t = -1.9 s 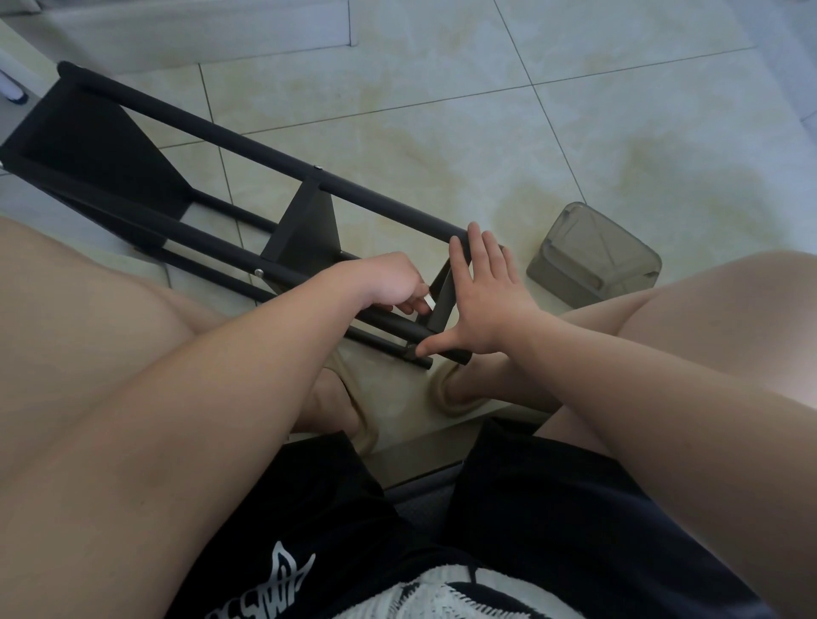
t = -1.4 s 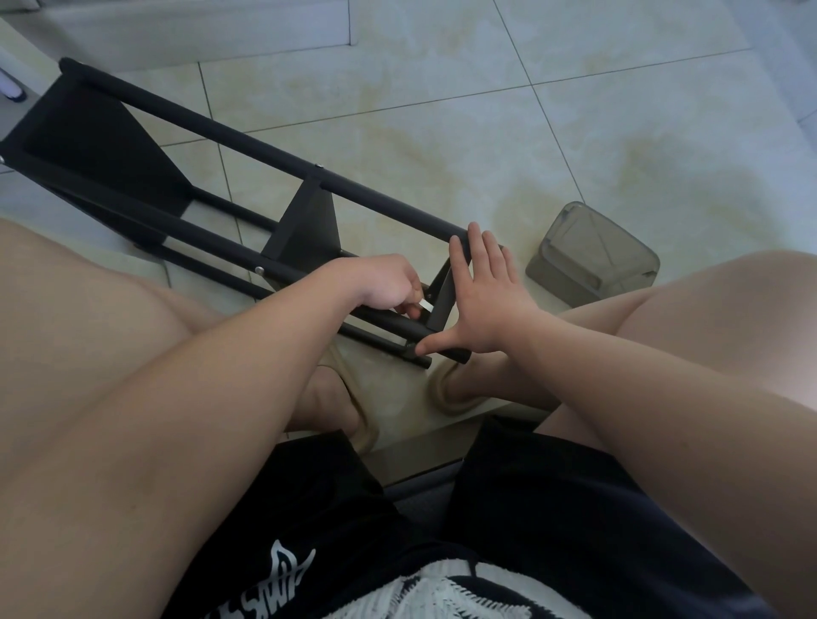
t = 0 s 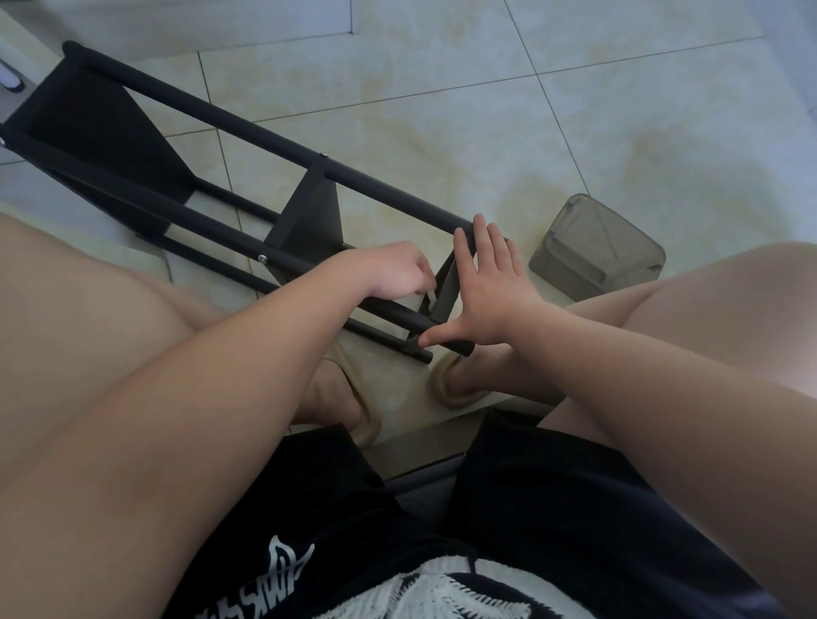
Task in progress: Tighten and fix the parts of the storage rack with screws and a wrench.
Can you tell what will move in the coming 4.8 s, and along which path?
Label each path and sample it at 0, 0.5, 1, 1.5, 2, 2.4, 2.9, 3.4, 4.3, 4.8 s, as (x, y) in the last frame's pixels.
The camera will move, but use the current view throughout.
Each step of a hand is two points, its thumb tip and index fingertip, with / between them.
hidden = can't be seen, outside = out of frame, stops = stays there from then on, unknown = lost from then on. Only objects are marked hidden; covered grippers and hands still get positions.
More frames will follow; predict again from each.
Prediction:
small silver wrench: (431, 295) (435, 278) (439, 281) (438, 286) (434, 291) (432, 294) (431, 296) (428, 301) (418, 302) (432, 290)
left hand: (427, 283)/(430, 292) (437, 273)/(440, 274) (437, 272)/(441, 282) (436, 274)/(440, 285) (429, 276)/(433, 290) (424, 279)/(429, 294) (423, 280)/(429, 294) (414, 292)/(415, 307) (408, 291)/(415, 301) (435, 280)/(433, 290)

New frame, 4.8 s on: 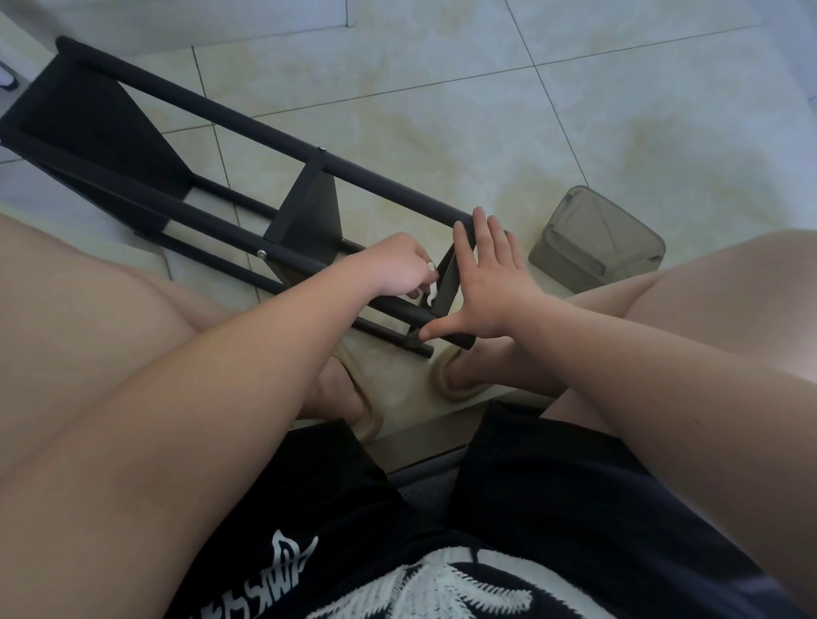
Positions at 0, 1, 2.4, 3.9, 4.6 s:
left hand: (434, 273)/(433, 283) (434, 275)/(436, 291) (420, 280)/(423, 295) (411, 291)/(414, 301) (434, 264)/(437, 280)

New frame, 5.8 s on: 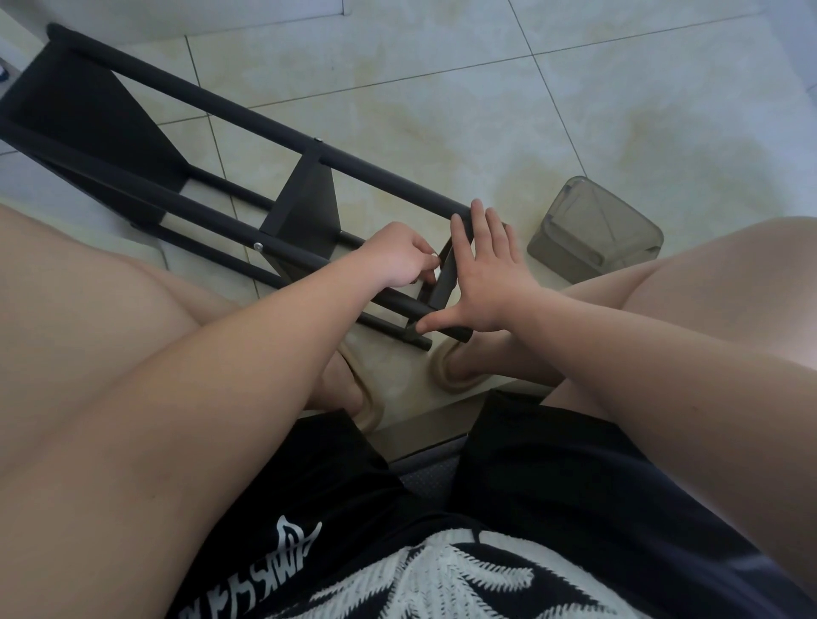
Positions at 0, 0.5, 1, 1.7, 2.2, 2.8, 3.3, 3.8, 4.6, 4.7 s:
small silver wrench: (437, 269) (435, 272) (431, 276) (428, 282) (426, 288) (424, 283) (430, 276) (434, 264) stops
left hand: (435, 257)/(439, 268) (432, 259)/(438, 274) (426, 264)/(431, 281) (419, 269)/(426, 283) (411, 282)/(414, 296) (413, 274)/(417, 284) (439, 257)/(431, 273) (434, 258)/(434, 254) stops

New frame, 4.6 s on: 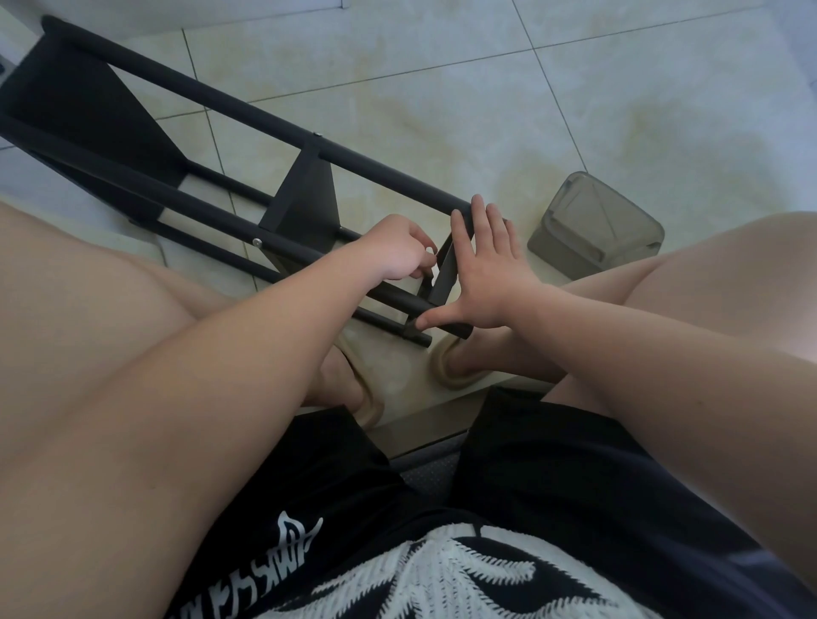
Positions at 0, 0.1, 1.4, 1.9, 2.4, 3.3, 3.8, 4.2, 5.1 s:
black storage rack: (300, 198) (300, 198) (299, 200) (298, 200) (299, 200) (294, 183) (307, 161) (299, 94) (331, 94)
small silver wrench: (433, 262) (434, 263) (429, 282) (427, 288) (425, 291) hidden hidden hidden hidden
left hand: (432, 257)/(434, 252) (432, 254)/(434, 250) (421, 280)/(432, 278) (420, 288)/(428, 282) (418, 290)/(425, 288) (399, 169)/(392, 188) (387, 169)/(396, 185) (416, 122)/(420, 103) (398, 170)/(381, 181)
right hand: (410, 321)/(458, 208) (410, 322)/(458, 208) (410, 323)/(457, 210) (410, 322)/(457, 209) (409, 322)/(457, 209) (455, 243)/(470, 201) (458, 245)/(486, 227) (489, 169)/(507, 131) (440, 200)/(451, 181)

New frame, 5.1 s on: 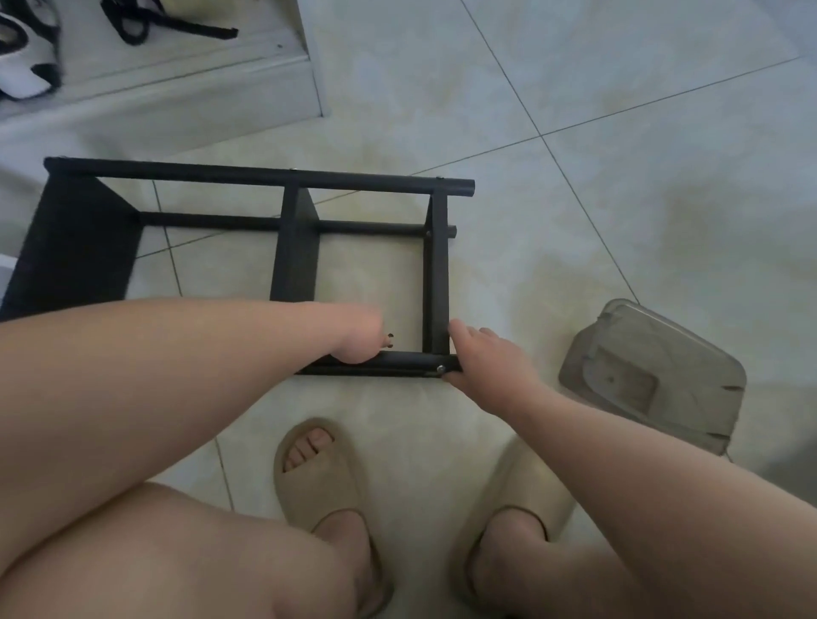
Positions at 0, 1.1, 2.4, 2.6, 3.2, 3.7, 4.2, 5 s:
black storage rack: (294, 255) (296, 263) (295, 283) stops
left hand: (385, 334)/(365, 342) (416, 331)/(418, 329) (424, 316)/(425, 322) (424, 320)/(425, 324) (422, 319)/(424, 327) (414, 327)/(417, 333) (409, 340)/(413, 346) (416, 344)/(417, 342)
right hand: (443, 369)/(454, 341) (429, 375)/(421, 268) (422, 379)/(418, 272) stops

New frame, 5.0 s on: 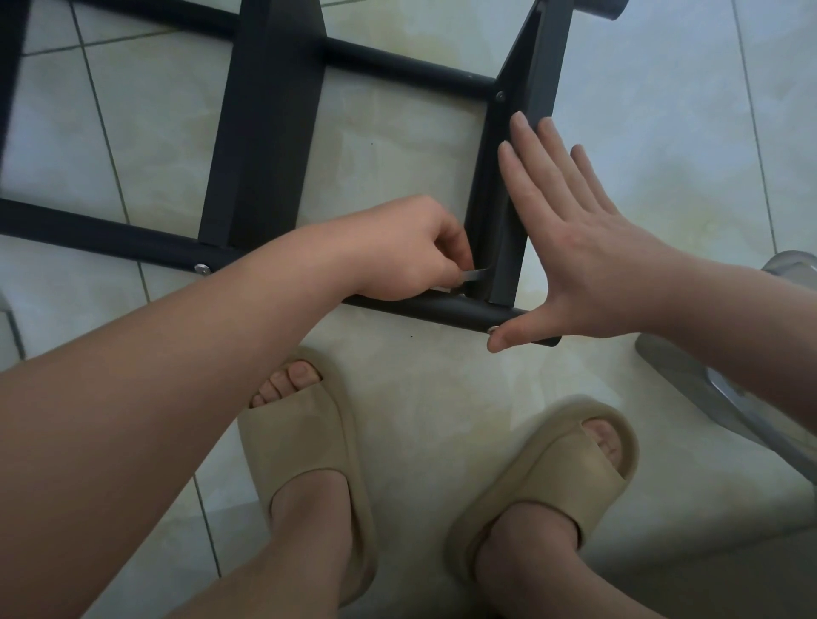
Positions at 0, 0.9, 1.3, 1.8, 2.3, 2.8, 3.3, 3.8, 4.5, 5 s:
small silver wrench: (472, 274) (481, 251) (487, 253) (486, 242) (487, 243) (487, 248) (482, 256) (476, 264) (471, 285) (469, 278)
left hand: (468, 274)/(473, 272) (480, 234)/(481, 239) (493, 232)/(480, 231) (488, 226)/(484, 224) (490, 231)/(485, 227) (487, 233)/(482, 242) (469, 243)/(473, 248) (457, 255)/(465, 267) (451, 291)/(455, 298) (456, 258)/(468, 264)
right hand: (475, 339)/(501, 146) (465, 330)/(478, 141) (466, 329)/(481, 138) (464, 329)/(479, 139) (463, 329)/(478, 139) (464, 329)/(478, 140) (465, 328)/(477, 140) (462, 329)/(477, 143) stops

